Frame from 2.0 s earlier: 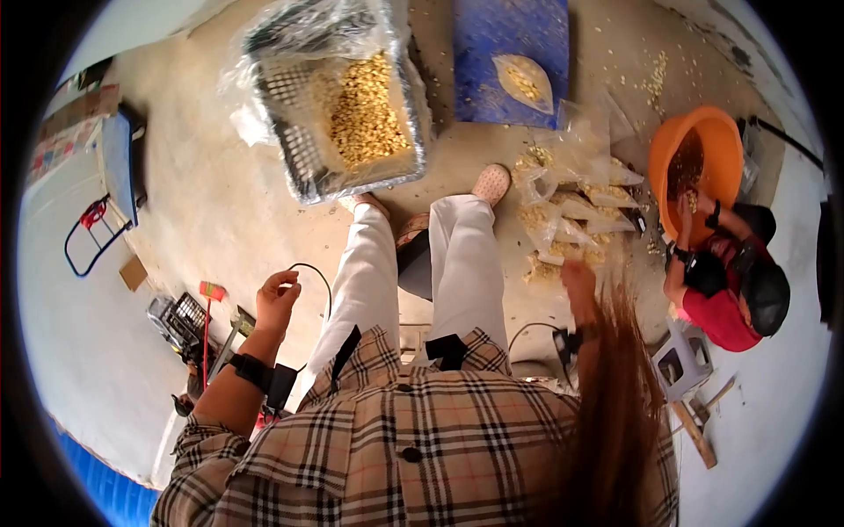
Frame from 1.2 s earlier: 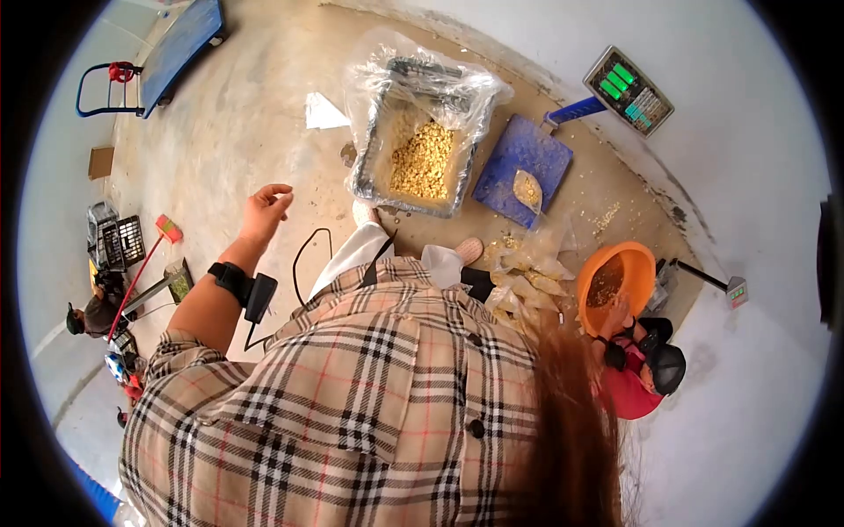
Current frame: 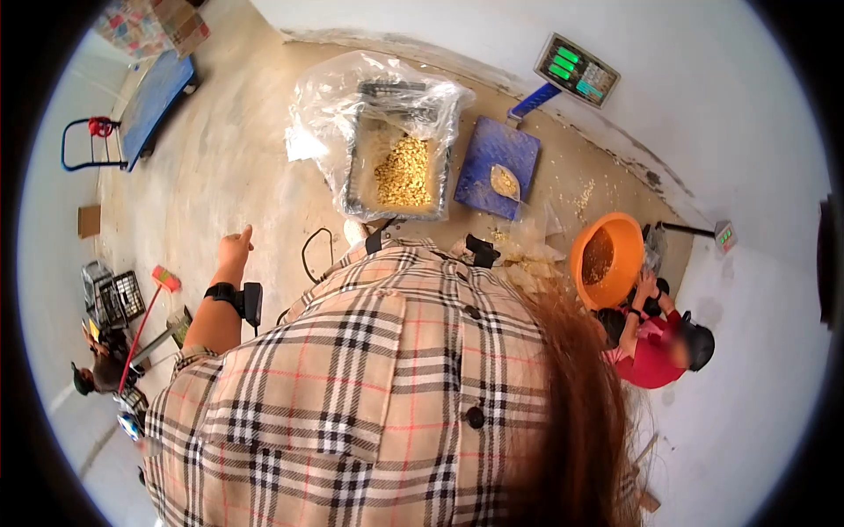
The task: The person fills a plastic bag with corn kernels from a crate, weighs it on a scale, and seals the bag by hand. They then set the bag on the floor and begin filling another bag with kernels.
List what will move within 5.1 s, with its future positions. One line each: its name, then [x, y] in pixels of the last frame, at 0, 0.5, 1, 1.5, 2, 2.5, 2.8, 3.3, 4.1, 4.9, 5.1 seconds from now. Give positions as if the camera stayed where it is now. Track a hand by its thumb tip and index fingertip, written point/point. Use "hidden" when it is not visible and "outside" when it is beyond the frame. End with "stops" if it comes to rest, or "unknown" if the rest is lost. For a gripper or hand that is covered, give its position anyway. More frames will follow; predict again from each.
clear zip bag of corn kernels: [505, 182] [505, 182] [505, 182] [506, 183] [512, 192] [562, 182] [576, 180] [588, 149] [552, 143] [539, 156] [545, 150]
left hand: [250, 229]/[249, 247] [263, 221]/[258, 211] [302, 262]/[301, 252] [314, 291]/[315, 283] [332, 252]/[331, 243] [519, 147]/[527, 124] [538, 136]/[544, 132] [620, 94]/[616, 102] [573, 102]/[566, 102] [536, 125]/[527, 126] [537, 120]/[528, 124]
right hand: [587, 317]/[584, 316] [573, 328]/[572, 329] [526, 239]/[530, 239] [518, 194]/[522, 197] [533, 196]/[530, 199] [621, 195]/[613, 198] [651, 198]/[645, 198] [662, 221]/[654, 192] [630, 192]/[629, 182] [626, 163]/[628, 148] [634, 166]/[639, 150]

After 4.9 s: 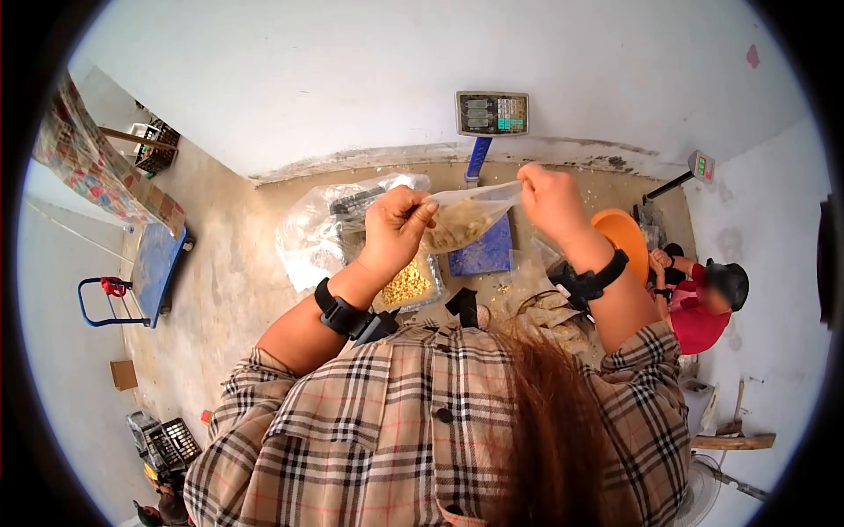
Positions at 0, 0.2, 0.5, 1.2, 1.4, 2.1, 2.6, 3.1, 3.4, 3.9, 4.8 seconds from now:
clear zip bag of corn kernels: [463, 219] [462, 213] [451, 216] [440, 220] [438, 224] [443, 235] [457, 240] [468, 243] [461, 239] [455, 228] [466, 214]
left hand: [432, 204]/[428, 208] [430, 201]/[427, 206] [425, 203]/[421, 208] [396, 206]/[398, 210] [404, 210]/[407, 214] [400, 220]/[401, 212] [410, 216]/[410, 220] [427, 237]/[422, 223] [435, 214]/[434, 209] [404, 211]/[410, 192] [417, 188]/[423, 187]
right hand: [528, 185]/[523, 172] [537, 183]/[535, 167] [504, 210]/[502, 191] [508, 193]/[502, 191] [503, 197]/[500, 193] [499, 223]/[495, 221] [505, 225]/[501, 225] [496, 226]/[496, 227] [501, 220]/[499, 221] [512, 209]/[509, 206] [534, 191]/[528, 189]

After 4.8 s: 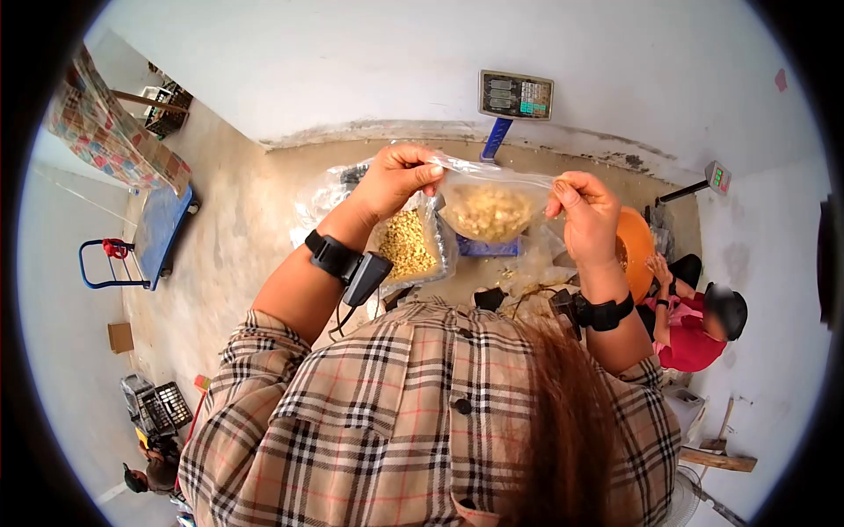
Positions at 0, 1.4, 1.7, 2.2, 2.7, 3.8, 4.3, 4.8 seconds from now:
clear zip bag of corn kernels: [489, 204] [474, 206] [483, 216] [455, 189] [436, 192] [481, 228] [482, 227] [471, 225]
left hand: [437, 170]/[443, 169] [417, 164]/[419, 167] [419, 190]/[422, 186] [409, 155]/[408, 154] [385, 139]/[387, 141] [481, 193]/[490, 175] [478, 198]/[472, 188] [429, 194]/[426, 188]
right hand: [561, 187]/[556, 184] [546, 183]/[541, 183] [546, 180]/[540, 177] [531, 181]/[530, 174] [531, 172]/[522, 168] [501, 189]/[499, 191] [495, 195]/[495, 197] [508, 200]/[506, 203]

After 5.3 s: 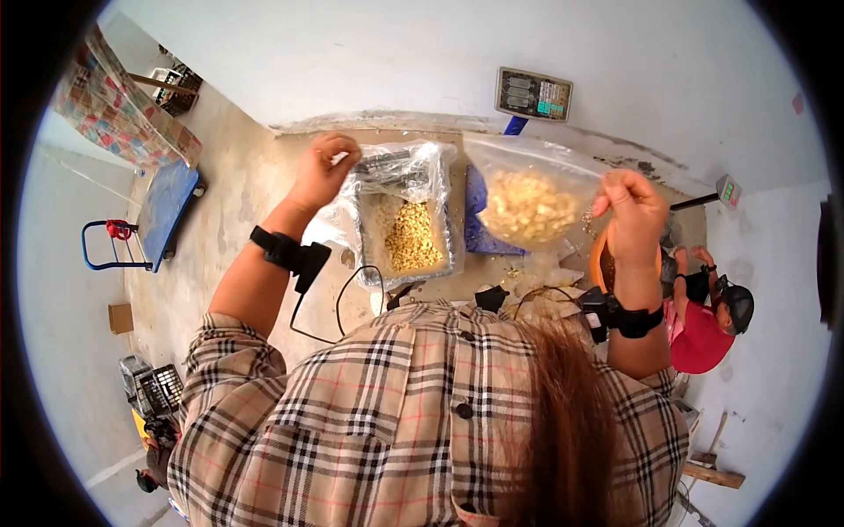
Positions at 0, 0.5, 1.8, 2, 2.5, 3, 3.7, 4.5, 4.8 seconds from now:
clear zip bag of corn kernels: [530, 195] [576, 196] [578, 227] [573, 222] [566, 204] [574, 200] [563, 182] [555, 178] [553, 179]
left hand: [361, 157]/[360, 156] [484, 187]/[487, 161] [545, 190]/[539, 183] [526, 187]/[523, 180] [526, 159]/[521, 158] [505, 153]/[503, 150] [499, 128]/[507, 130] stops
right hand: [603, 181]/[597, 183] [616, 208]/[612, 209] [634, 228]/[633, 229] [633, 223]/[634, 219] [639, 210]/[634, 205] [653, 191]/[648, 188] [667, 183]/[663, 166] unknown

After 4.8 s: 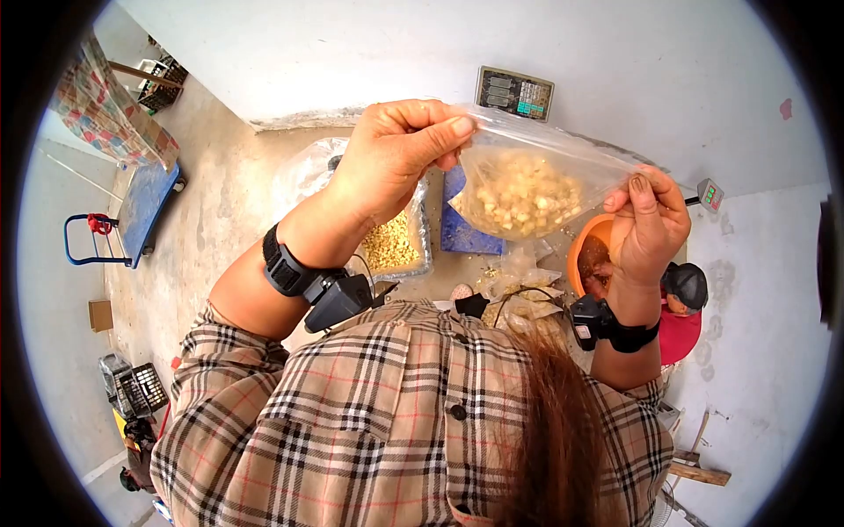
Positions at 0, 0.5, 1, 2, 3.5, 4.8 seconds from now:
clear zip bag of corn kernels: [525, 180] [526, 190] [514, 188] [503, 193] [498, 196] [489, 207]
left hand: [464, 125]/[474, 128] [477, 148]/[482, 163] [471, 152]/[478, 151] [469, 166]/[470, 159] [481, 169]/[477, 166] [486, 173]/[480, 171]
right hand: [641, 184]/[638, 168] [634, 183]/[631, 168] [620, 189]/[620, 177] [619, 186]/[616, 171] [598, 186]/[594, 178] [592, 195]/[595, 180]

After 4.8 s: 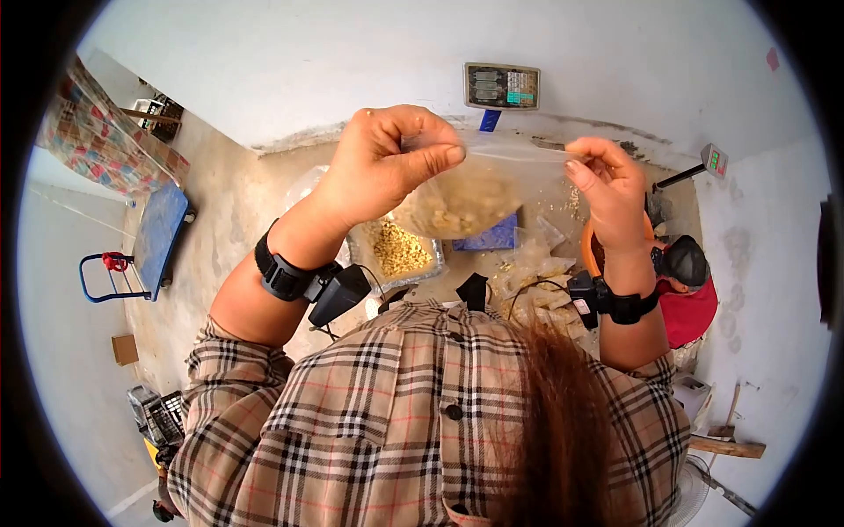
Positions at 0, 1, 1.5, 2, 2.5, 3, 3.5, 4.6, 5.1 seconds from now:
clear zip bag of corn kernels: [468, 191] [446, 196] [439, 180] [456, 172] [465, 170] [465, 168] [467, 172] [493, 204] [487, 204]
left hand: [456, 158]/[451, 157] [450, 158]/[445, 156] [427, 133]/[424, 132] [410, 120]/[408, 122] [411, 120]/[409, 121] [412, 117]/[411, 117] [417, 124]/[418, 122] [486, 176]/[486, 167] [490, 177]/[485, 172]
right hand: [573, 165]/[574, 149] [485, 163]/[495, 163] [525, 165]/[526, 152] [543, 152]/[535, 147] [557, 151]/[545, 149] [558, 151]/[550, 151] [545, 153]/[540, 150] [531, 178]/[534, 179] [525, 174]/[529, 178]

